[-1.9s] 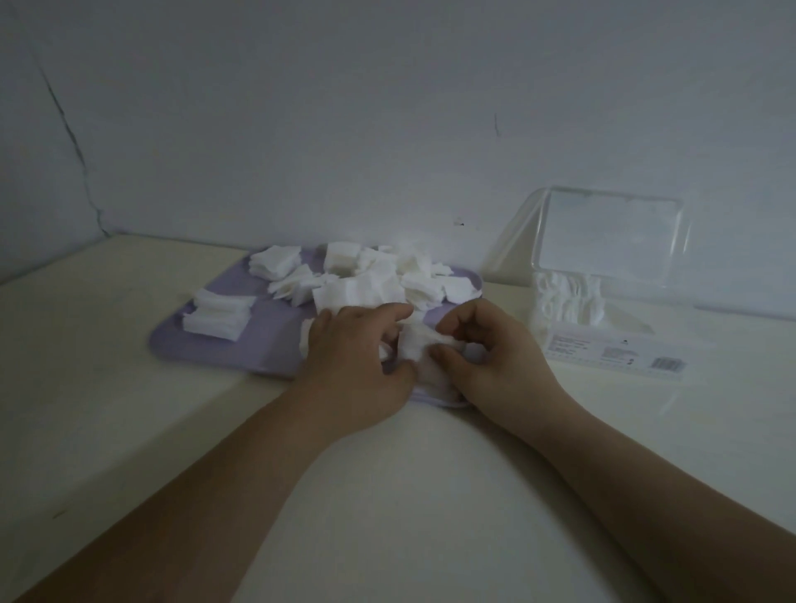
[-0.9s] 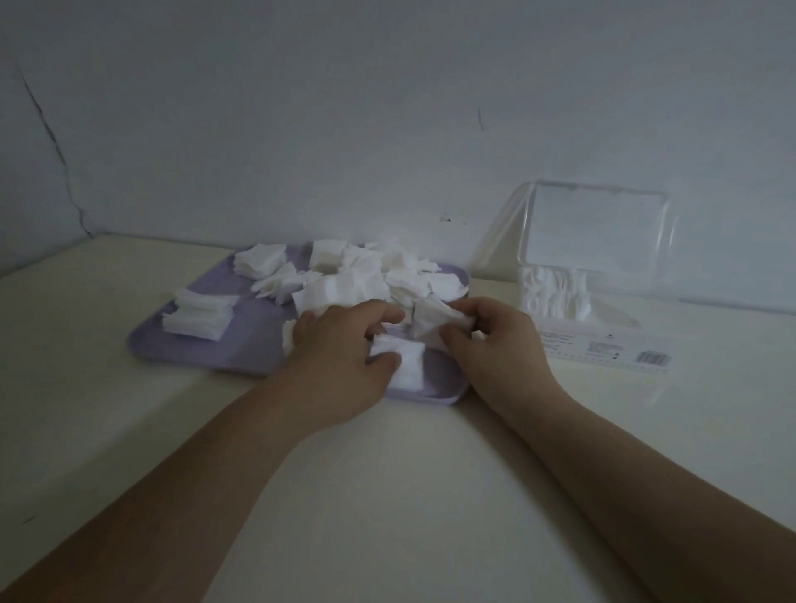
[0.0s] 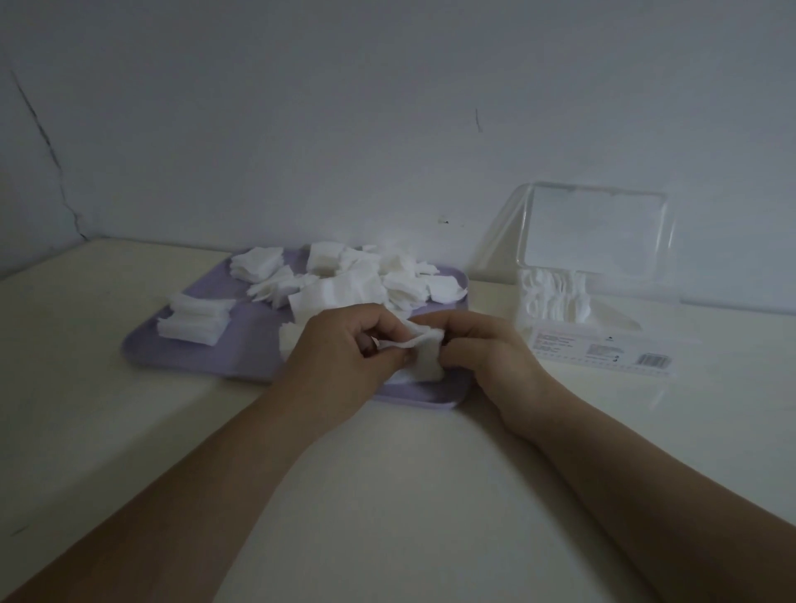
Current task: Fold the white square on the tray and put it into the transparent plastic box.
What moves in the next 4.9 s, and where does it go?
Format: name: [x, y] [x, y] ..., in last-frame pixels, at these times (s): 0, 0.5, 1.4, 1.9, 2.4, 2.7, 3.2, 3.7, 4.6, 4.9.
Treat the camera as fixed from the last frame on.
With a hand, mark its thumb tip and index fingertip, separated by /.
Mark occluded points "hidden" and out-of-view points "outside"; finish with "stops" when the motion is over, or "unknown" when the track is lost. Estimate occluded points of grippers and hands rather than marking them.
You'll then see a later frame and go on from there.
white cotton squares: [420, 348] [416, 344] [415, 349] [425, 333] [425, 333] [429, 340] [423, 341] [438, 334] [422, 346] [418, 344]
left hand: [407, 352]/[406, 344] [406, 352]/[395, 344] [388, 320]/[401, 323] [391, 312]/[400, 335] [388, 318]/[398, 318] [397, 319]/[406, 324] [391, 316]/[399, 327] [349, 324]/[362, 322] [404, 338]/[407, 335] [404, 335]/[399, 329]
right hand: [442, 363]/[409, 332] [444, 352]/[415, 320] [428, 345]/[406, 315] [439, 323]/[420, 300] [436, 322]/[422, 299] [431, 325]/[418, 307] [419, 335]/[419, 315] [445, 325]/[448, 315] [441, 348]/[428, 317] [433, 333]/[423, 316]

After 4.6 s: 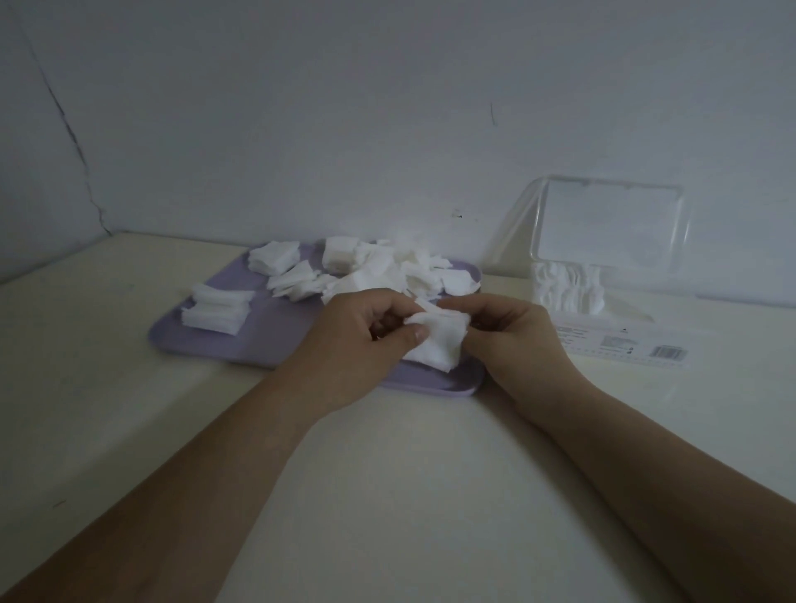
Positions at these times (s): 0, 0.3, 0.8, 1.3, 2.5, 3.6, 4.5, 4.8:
white cotton squares: [438, 336] [433, 334] [436, 331] [445, 328] [429, 333] [426, 341] [437, 297] [565, 226]
left hand: [420, 328]/[424, 325] [420, 325]/[415, 320] [359, 303]/[365, 294] [394, 361]/[385, 334] [424, 356]/[408, 337] [399, 307]/[397, 334] [419, 300]/[421, 280] [475, 281]/[480, 260]
right hand: [456, 339]/[444, 309] [448, 323]/[438, 307] [444, 331]/[441, 305] [456, 328]/[449, 299] [445, 351]/[427, 309] [452, 359]/[429, 291] [437, 294]/[435, 305] [572, 212]/[589, 241]

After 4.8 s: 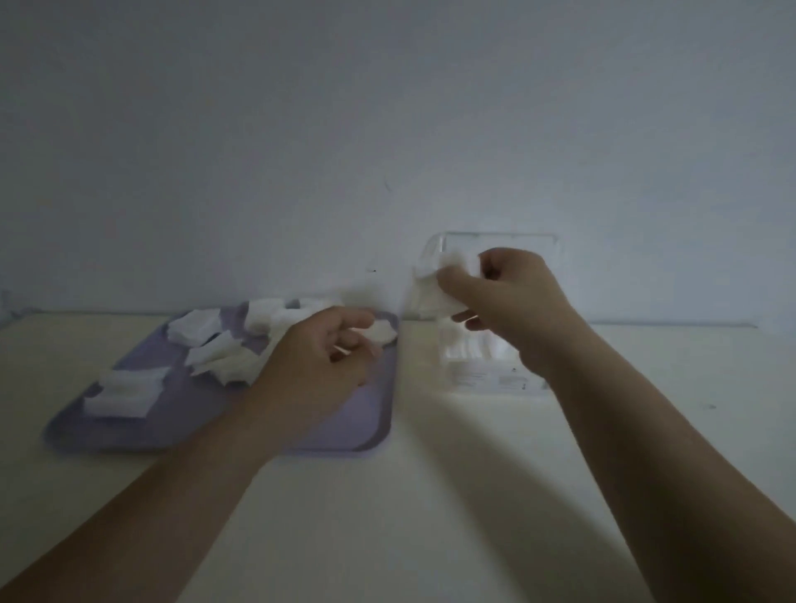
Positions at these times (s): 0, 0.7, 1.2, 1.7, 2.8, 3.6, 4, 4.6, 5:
white cotton squares: [443, 286] [498, 336] [491, 344] [508, 335] stops
white cotton squares: hidden hidden hidden hidden [366, 383] [345, 393] [341, 387] [368, 370] [358, 387]
left hand: [373, 341]/[375, 322] [478, 347]/[483, 343] [479, 346]/[483, 346] [279, 398]/[283, 353] [326, 373]/[314, 356] [315, 371]/[303, 370] [324, 379]/[324, 371] [303, 369]/[305, 365] [328, 386]/[319, 375]
right hand: [445, 275]/[468, 296] [512, 321]/[536, 319] [517, 336]/[514, 331] [346, 378]/[334, 359] [367, 368]/[387, 382] [355, 385]/[361, 380] [350, 386]/[361, 379] [376, 364]/[377, 343] [364, 375]/[355, 366]

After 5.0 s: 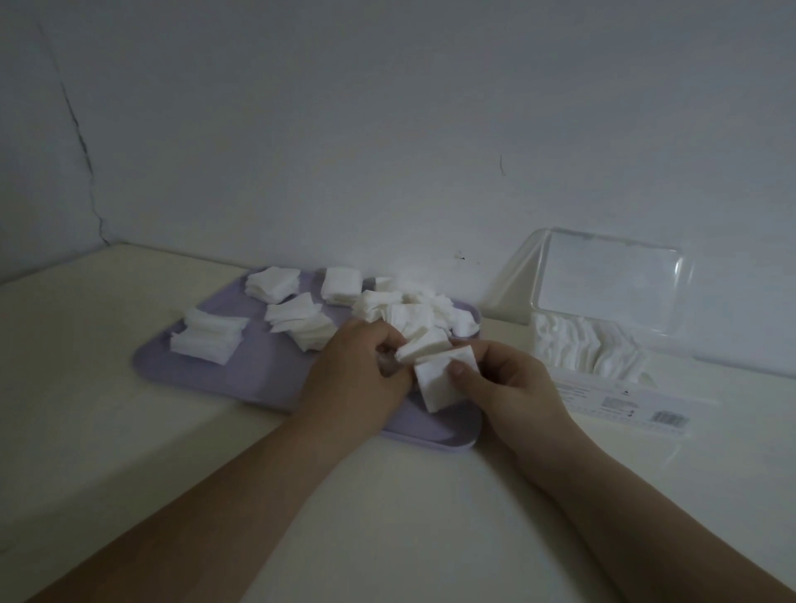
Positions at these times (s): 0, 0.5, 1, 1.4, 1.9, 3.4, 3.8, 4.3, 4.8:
white cotton squares: [445, 378] [439, 389] [440, 375] [437, 377] [456, 364] [425, 387] [437, 370] [435, 374] [462, 360]
left hand: [413, 370]/[406, 357] [399, 353]/[404, 344] [412, 363]/[421, 350] [396, 365]/[422, 351] [388, 357]/[400, 341] [397, 327]/[404, 336] [412, 338]/[419, 345] [418, 367]/[409, 362] [388, 363]/[398, 335]
right hand: [456, 366]/[444, 354] [453, 383]/[446, 375] [449, 370]/[457, 340] [453, 372]/[456, 355] [465, 357]/[472, 340] [438, 384]/[436, 355] [458, 377]/[451, 357] [450, 371]/[450, 365] [467, 362]/[473, 352]

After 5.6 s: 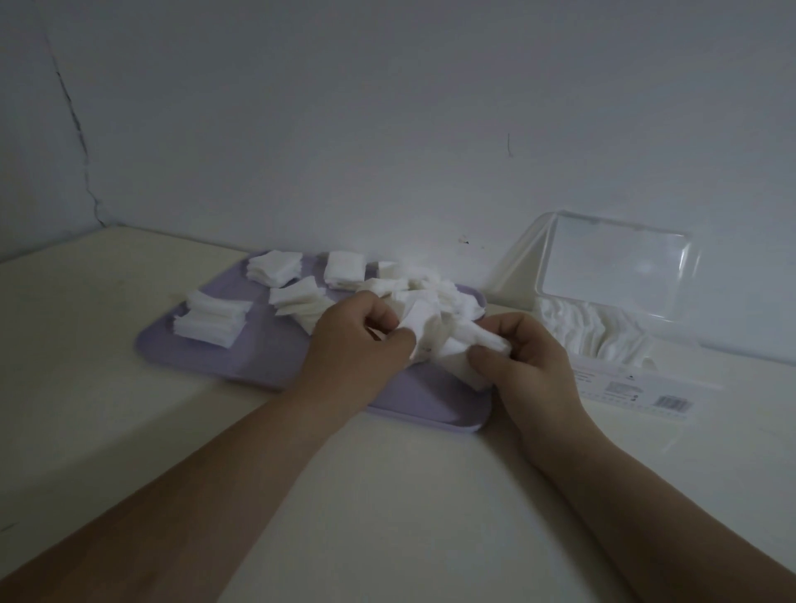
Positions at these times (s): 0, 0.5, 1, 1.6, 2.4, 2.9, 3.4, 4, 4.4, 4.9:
white cotton squares: [468, 352] [439, 374] [438, 362] [465, 349] [438, 363] [444, 360] [441, 358] [444, 360] [452, 329] [697, 287]
left hand: [403, 336]/[393, 336] [414, 354]/[442, 341] [389, 357]/[424, 340] [413, 330]/[410, 315] [415, 371]/[420, 321] [411, 362]/[430, 316] [401, 352]/[415, 335] [414, 358]/[438, 343] [442, 346]/[444, 312] [614, 309]/[627, 296]
right hand: [474, 361]/[473, 339] [450, 381]/[448, 352] [445, 366]/[446, 344] [470, 355]/[473, 330] [449, 373]/[456, 333] [451, 369]/[450, 320] [473, 376]/[446, 317] [462, 375]/[449, 312] [452, 358]/[468, 284] [705, 280]/[719, 311]

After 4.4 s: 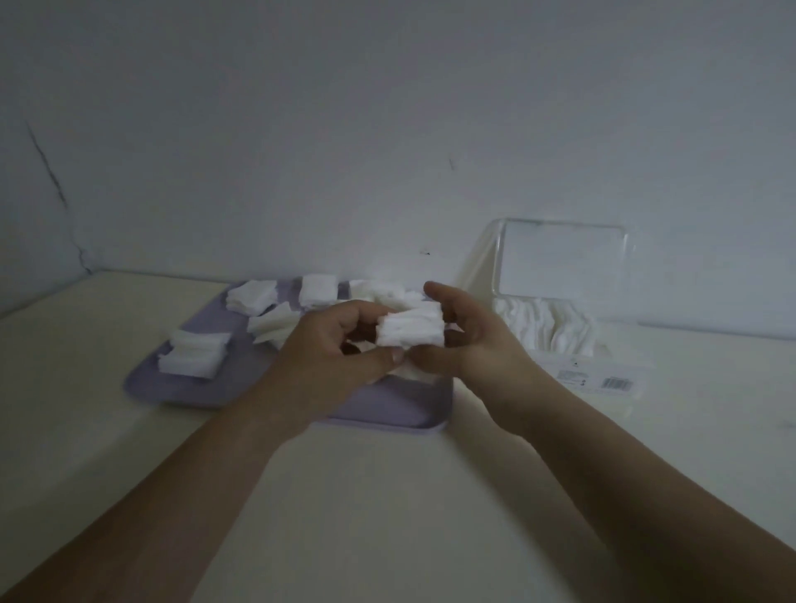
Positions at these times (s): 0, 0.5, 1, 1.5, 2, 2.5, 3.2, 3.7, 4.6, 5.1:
white cotton squares: [410, 338] [626, 277] [614, 313] [605, 327] stops
white cotton square: hidden hidden hidden hidden hidden hidden [396, 355] [413, 363] [429, 358] [427, 370]
white cotton square: hidden hidden hidden hidden hidden hidden [367, 359] [349, 334] [412, 374] [404, 372]
left hand: [399, 356]/[398, 325] [553, 304]/[562, 292] [591, 332]/[607, 341] [601, 332]/[593, 338] [578, 330]/[574, 338] [385, 362]/[383, 338] [363, 365]/[370, 331] [339, 335]/[340, 325] [414, 377]/[410, 360] [411, 363]/[401, 356]
right hand: [410, 365]/[422, 296] [628, 271]/[644, 297] [625, 317]/[635, 319] [629, 324]/[641, 316] [635, 320]/[624, 312] [439, 373]/[425, 338] [409, 346]/[400, 347] [417, 370]/[405, 347] [435, 363]/[418, 353] [439, 363]/[424, 371]

